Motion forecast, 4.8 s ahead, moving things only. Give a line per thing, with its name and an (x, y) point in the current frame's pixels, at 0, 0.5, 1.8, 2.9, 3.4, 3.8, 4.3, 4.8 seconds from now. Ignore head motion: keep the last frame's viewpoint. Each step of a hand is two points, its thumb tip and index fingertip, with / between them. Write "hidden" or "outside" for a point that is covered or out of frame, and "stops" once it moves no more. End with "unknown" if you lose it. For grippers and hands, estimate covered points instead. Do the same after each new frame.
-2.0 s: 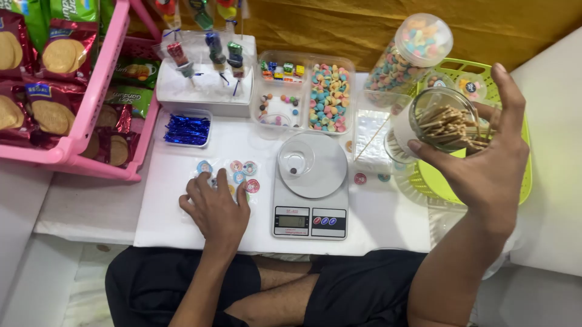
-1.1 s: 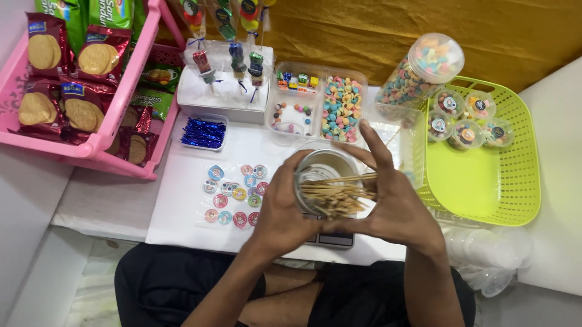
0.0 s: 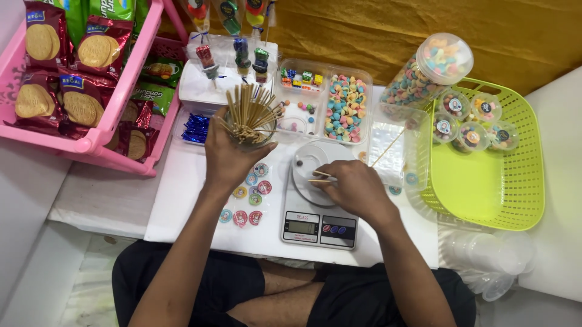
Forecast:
glass jar of wooden skewers: (249, 122) (246, 123) (253, 135) (252, 135) (243, 138) stops
pair of wooden skewers: (322, 177) (327, 178) (328, 182) (328, 183) (334, 183) (342, 178) (352, 198) (341, 195)
small clear plastic cup: (310, 163) (317, 162) (318, 166) (319, 167) (323, 167) (322, 173) (309, 170) (309, 170)
left hand: (272, 145)/(230, 107) (271, 154)/(216, 103) (270, 140)/(276, 108) (280, 135)/(262, 109) (260, 135)/(263, 108) (264, 141)/(267, 117) (264, 139)/(264, 120) (254, 148)/(266, 118)
right hand: (319, 183)/(317, 175) (325, 183)/(323, 178) (323, 189)/(321, 180) (325, 187)/(321, 179) (335, 191)/(328, 183) (341, 187)/(333, 175) (347, 220)/(367, 217) (339, 215)/(349, 208)

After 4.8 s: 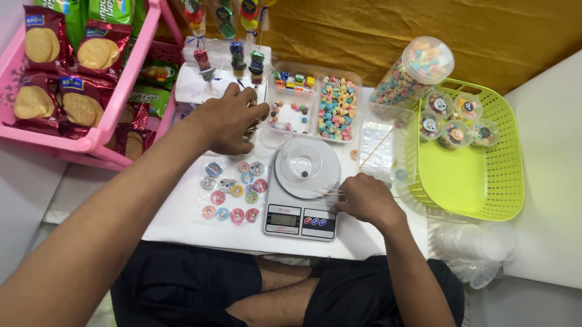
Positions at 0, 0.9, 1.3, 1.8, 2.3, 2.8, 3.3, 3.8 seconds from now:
pair of wooden skewers: (335, 192) (390, 201) (368, 196) (365, 197) (358, 198) (369, 196) (361, 195) (348, 194)
left hand: (251, 147)/(262, 118) (258, 135)/(260, 111) stops
right hand: (334, 210)/(343, 204) (389, 212)/(389, 203) (372, 201)/(370, 188) (364, 198)/(363, 187) (358, 191)/(359, 188) (373, 199)/(369, 189) (363, 193)/(361, 188) (345, 190)/(346, 174)

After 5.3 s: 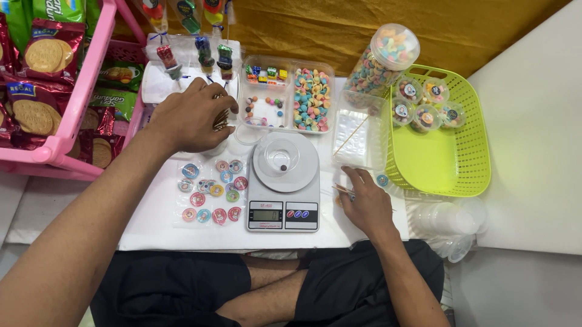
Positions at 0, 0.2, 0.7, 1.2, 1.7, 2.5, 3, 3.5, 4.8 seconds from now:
pair of wooden skewers: (345, 191) (342, 194) (366, 191) (376, 188) (359, 247) (344, 206) (342, 212) (377, 166) (340, 142)
clear sheet with fewer round stickers: (366, 181) (365, 181) (358, 207) (365, 208) (370, 204) (369, 197) (363, 201) stops
left hand: (231, 130)/(234, 106) (230, 130)/(235, 106) (231, 131)/(235, 105) (231, 131)/(233, 106) (231, 132)/(234, 113) (229, 133)/(232, 108) (229, 132)/(233, 109) (230, 134)/(234, 109) (246, 115)/(226, 100)
right hand: (344, 194)/(343, 168) (340, 199)/(341, 174) (353, 180)/(362, 182) (370, 177)/(377, 161) (357, 251)/(355, 215) (333, 208)/(344, 191) (335, 218)/(341, 194) (388, 130)/(365, 144) (360, 103)/(335, 119)

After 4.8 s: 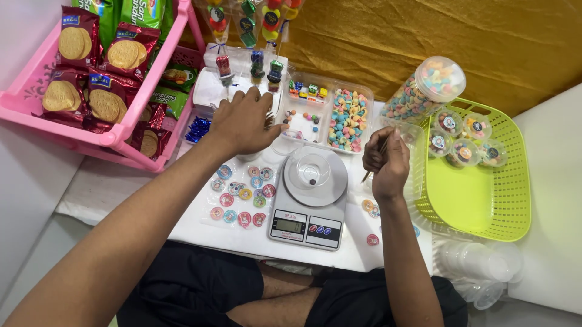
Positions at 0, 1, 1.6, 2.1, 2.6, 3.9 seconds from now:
pair of wooden skewers: (373, 165) (349, 132) (343, 132) (343, 133) (337, 136) (335, 139)
right hand: (398, 130)/(370, 142) (356, 133)/(355, 124) (351, 136)/(349, 126) (352, 134)/(351, 125) (340, 140)/(339, 132) (336, 140)/(331, 135)

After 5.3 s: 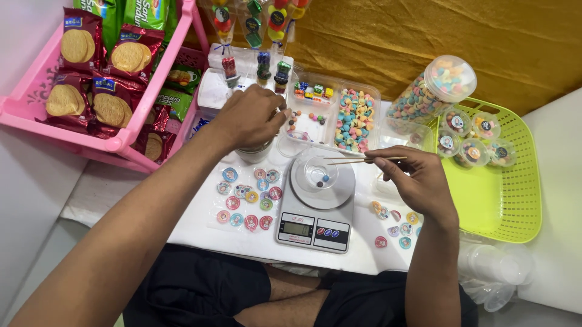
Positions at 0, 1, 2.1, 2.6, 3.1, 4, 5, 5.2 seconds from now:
pair of wooden skewers: (364, 159) (363, 159) (362, 158) (374, 140) (369, 134) (346, 136) (331, 137) (328, 138)
left hand: (283, 113)/(283, 113) (241, 113)/(191, 94) (299, 124)/(285, 104) (275, 146)/(277, 116) (260, 164)/(270, 145) (275, 147)/(271, 126) stops
right hand: (375, 161)/(368, 154) (371, 160)/(364, 153) (370, 158)/(364, 151) (390, 142)/(384, 136) (384, 137)/(379, 129) (353, 137)/(349, 130) (340, 140)/(337, 134) (334, 142)/(332, 135)

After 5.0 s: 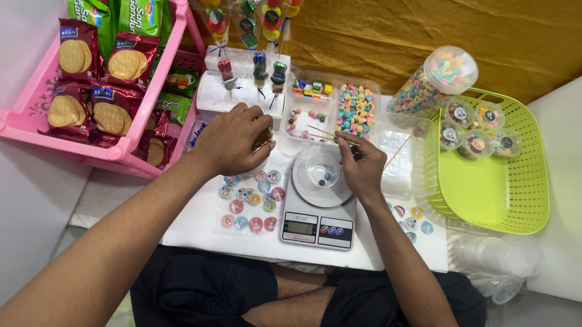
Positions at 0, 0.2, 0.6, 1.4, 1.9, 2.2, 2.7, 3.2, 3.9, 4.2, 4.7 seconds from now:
pair of wooden skewers: (331, 135) (329, 136) (329, 137) (330, 136) (326, 139) (337, 132) (364, 154) (380, 130) (336, 131) (334, 131) (343, 131)
small pink bead: (306, 134) (306, 134) (306, 134) (306, 134) (304, 133) (311, 125) (326, 161) (314, 166) stops
right hand: (340, 138)/(338, 132) (335, 140)/(332, 133) (339, 139)/(335, 133) (340, 137)/(337, 132) (335, 139)/(331, 134) (348, 135)/(345, 129) (383, 148)/(378, 141) (386, 129)/(383, 120) (340, 138)/(337, 129) (339, 140)/(336, 131) (354, 133)/(351, 125)

